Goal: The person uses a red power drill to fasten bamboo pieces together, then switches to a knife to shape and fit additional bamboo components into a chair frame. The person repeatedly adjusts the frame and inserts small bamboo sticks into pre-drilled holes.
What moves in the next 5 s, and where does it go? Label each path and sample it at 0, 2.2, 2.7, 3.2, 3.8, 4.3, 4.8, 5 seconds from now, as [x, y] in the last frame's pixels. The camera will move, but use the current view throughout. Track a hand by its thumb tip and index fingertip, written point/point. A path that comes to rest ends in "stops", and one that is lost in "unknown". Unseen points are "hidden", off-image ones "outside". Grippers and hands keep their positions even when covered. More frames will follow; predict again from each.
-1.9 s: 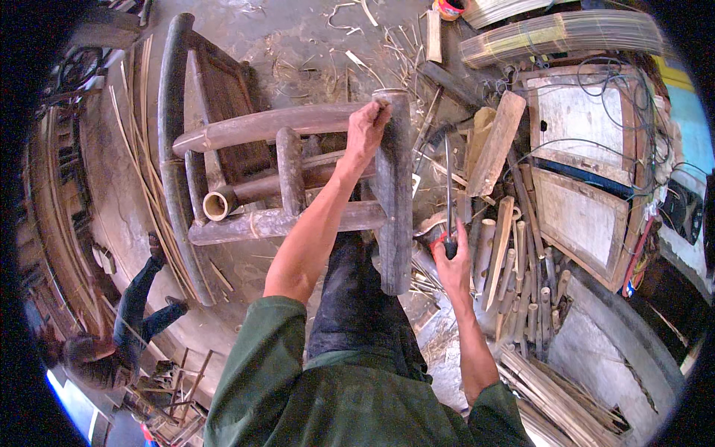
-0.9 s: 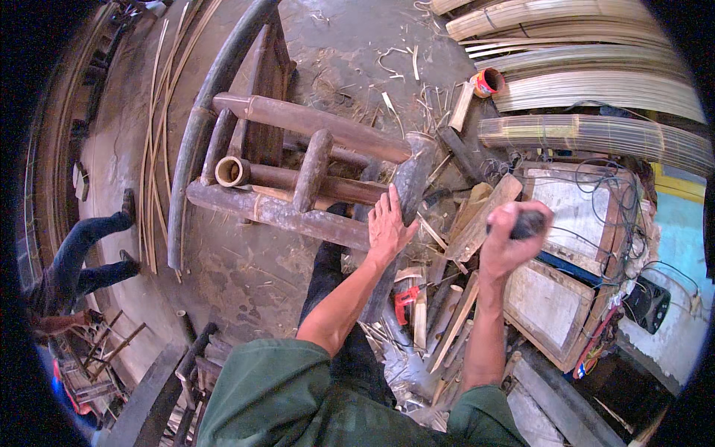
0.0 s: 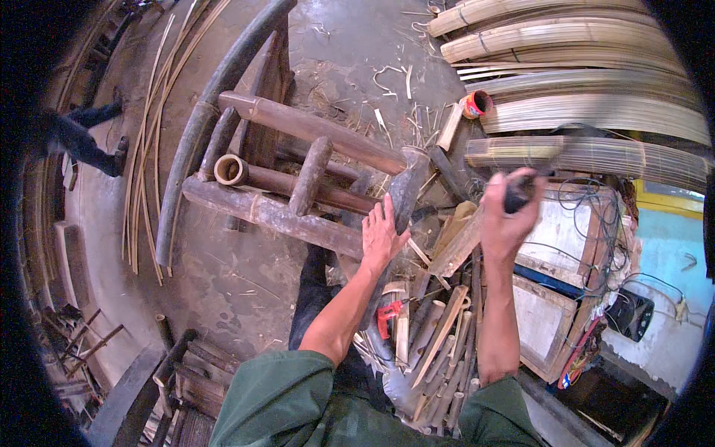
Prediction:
machete with black handle: [547, 165] [541, 167] [540, 206] [483, 222] [445, 169] [430, 191] [425, 190] [503, 170]
right hand: [487, 188]/[503, 182] [499, 173]/[509, 172] [493, 195]/[501, 195] [456, 211]/[468, 207] [438, 215]/[448, 212] [430, 228]/[439, 225] [425, 229]/[434, 226] [457, 201]/[465, 200]

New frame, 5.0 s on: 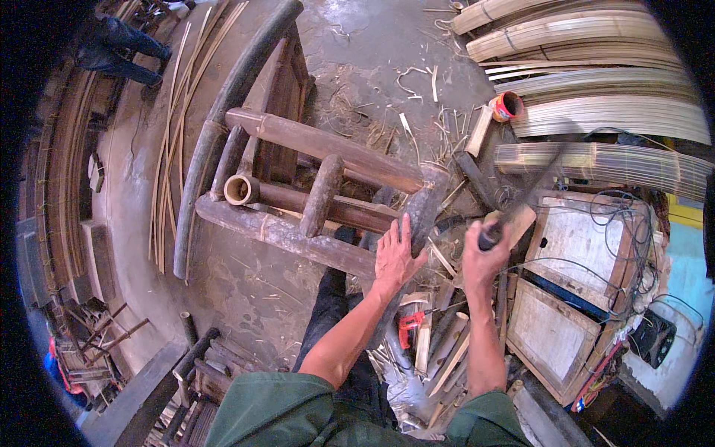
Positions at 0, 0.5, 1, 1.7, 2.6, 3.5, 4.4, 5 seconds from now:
machete with black handle: [527, 190] [440, 207] [466, 166] [428, 185] [470, 164] [364, 216] [414, 198] [474, 253]
left hand: [424, 253]/[403, 215] [424, 254]/[406, 216] [408, 241]/[391, 217] [401, 241]/[388, 220] [404, 240]/[390, 219] [415, 253]/[400, 222] stops
right hand: [475, 224]/[484, 222] [440, 252]/[452, 246] [459, 204]/[454, 209] [435, 213]/[427, 218] [461, 195]/[452, 203] [402, 256]/[392, 229] [422, 244]/[425, 222] [464, 296]/[473, 282]

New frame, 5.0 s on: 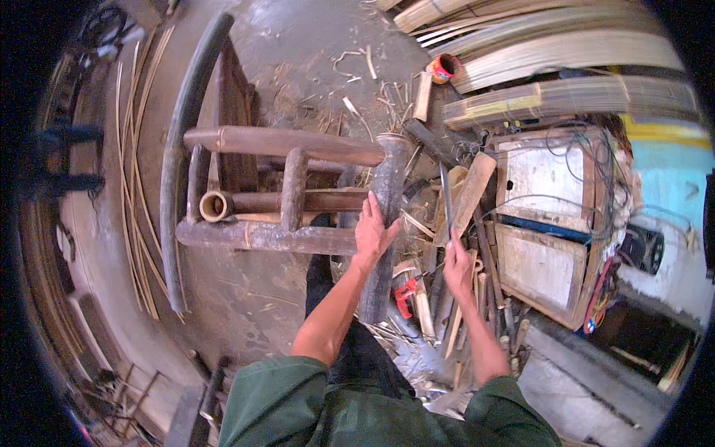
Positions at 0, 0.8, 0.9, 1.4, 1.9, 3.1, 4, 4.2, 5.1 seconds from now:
machete with black handle: [447, 205] [383, 392] [369, 386] [310, 395] [318, 402] [347, 413] [428, 411] [448, 418] [393, 439]
thin bamboo stick: hidden hidden hidden hidden hidden [384, 333] [421, 406] [408, 433] outside
left hand: [397, 222]/[368, 193] [193, 256]/[158, 234] [180, 253]/[150, 233] [191, 254]/[181, 238] [183, 234]/[164, 219] [378, 336]/[385, 330] [436, 404]/[441, 392] [427, 429]/[435, 415] outside
right hand: [449, 246]/[454, 232] [364, 405]/[372, 400] [352, 396]/[359, 392] [293, 400]/[302, 396] [301, 405]/[312, 404] [352, 420]/[339, 423] [401, 425]/[418, 423] [427, 431]/[444, 428] [397, 445]/[407, 440]

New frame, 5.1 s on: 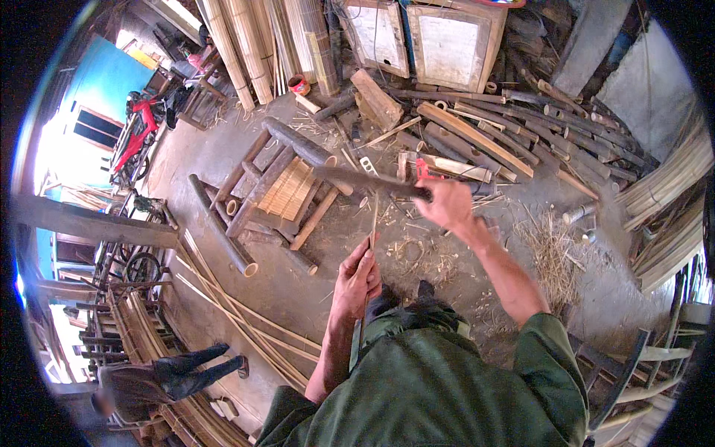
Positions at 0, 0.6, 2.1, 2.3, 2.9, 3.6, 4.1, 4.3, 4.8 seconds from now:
machete with black handle: [374, 183] [359, 164] [200, 184] [192, 205] [167, 186] [166, 200] [182, 189] [173, 197] [215, 199]
thin bamboo stick: [368, 268] [268, 350] [179, 262] [182, 239] [152, 223] [155, 224] [151, 218] [156, 220] [166, 217]
left hand: [373, 253]/[375, 235] [286, 314]/[287, 303] [166, 269]/[168, 266] [166, 244]/[169, 242] [160, 214]/[161, 207] [159, 212]/[160, 217] [154, 206]/[157, 213] [159, 208]/[162, 215] [169, 203]/[172, 211]
right hand: [417, 198]/[421, 186] [353, 170]/[363, 168] [199, 208]/[211, 208] [190, 220]/[198, 226] [165, 200]/[169, 207] [172, 218]/[173, 210] [182, 204]/[186, 201] [181, 212]/[181, 204] [211, 209]/[217, 208]

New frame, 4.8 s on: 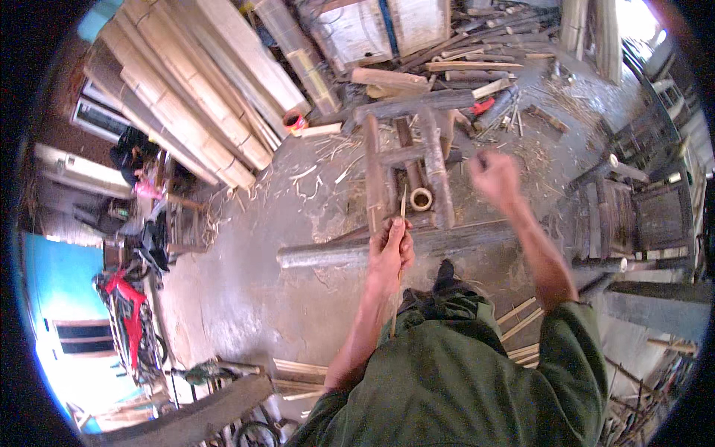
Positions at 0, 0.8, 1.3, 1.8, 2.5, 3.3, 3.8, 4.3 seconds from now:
machete with black handle: [469, 148] [461, 171] [483, 265] [490, 292] [513, 236] [537, 348] [542, 237] [551, 236]
thin bamboo stick: [399, 257] [435, 193] [377, 214] [388, 184] [474, 224] [489, 233] [494, 217] [497, 221]
left hand: [397, 220]/[409, 230] [437, 213]/[429, 172] [372, 204]/[385, 196] [399, 185]/[402, 179] [470, 230]/[468, 224] [510, 228]/[505, 231] [509, 215]/[514, 208] [507, 210]/[506, 210]
right hand: [472, 165]/[477, 159] [443, 202]/[439, 206] [466, 258]/[459, 264] [462, 313]/[489, 300] [486, 310]/[503, 303] [530, 343]/[549, 339] [519, 333]/[540, 325] [528, 318]/[556, 301]

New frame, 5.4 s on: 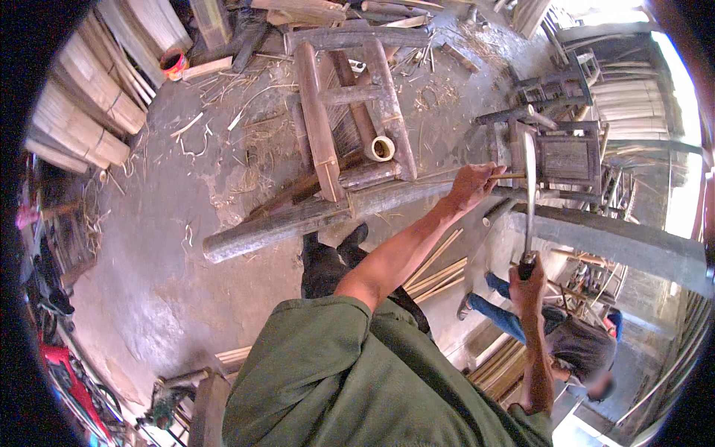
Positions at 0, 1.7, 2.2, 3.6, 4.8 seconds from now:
machete with black handle: [530, 201] [544, 194] [431, 201] [426, 194] [363, 227]
thin bamboo stick: [480, 179] [479, 175] [452, 170] [417, 163] [460, 166]
left hand: [496, 173]/[499, 166] [492, 174]/[487, 174] [466, 179]/[458, 174] [422, 161]/[416, 171] [471, 171]/[459, 173]
right hand: [535, 265]/[542, 253] [515, 261]/[524, 250] [423, 218]/[416, 218] [413, 212]/[407, 211] [388, 258]/[388, 242]

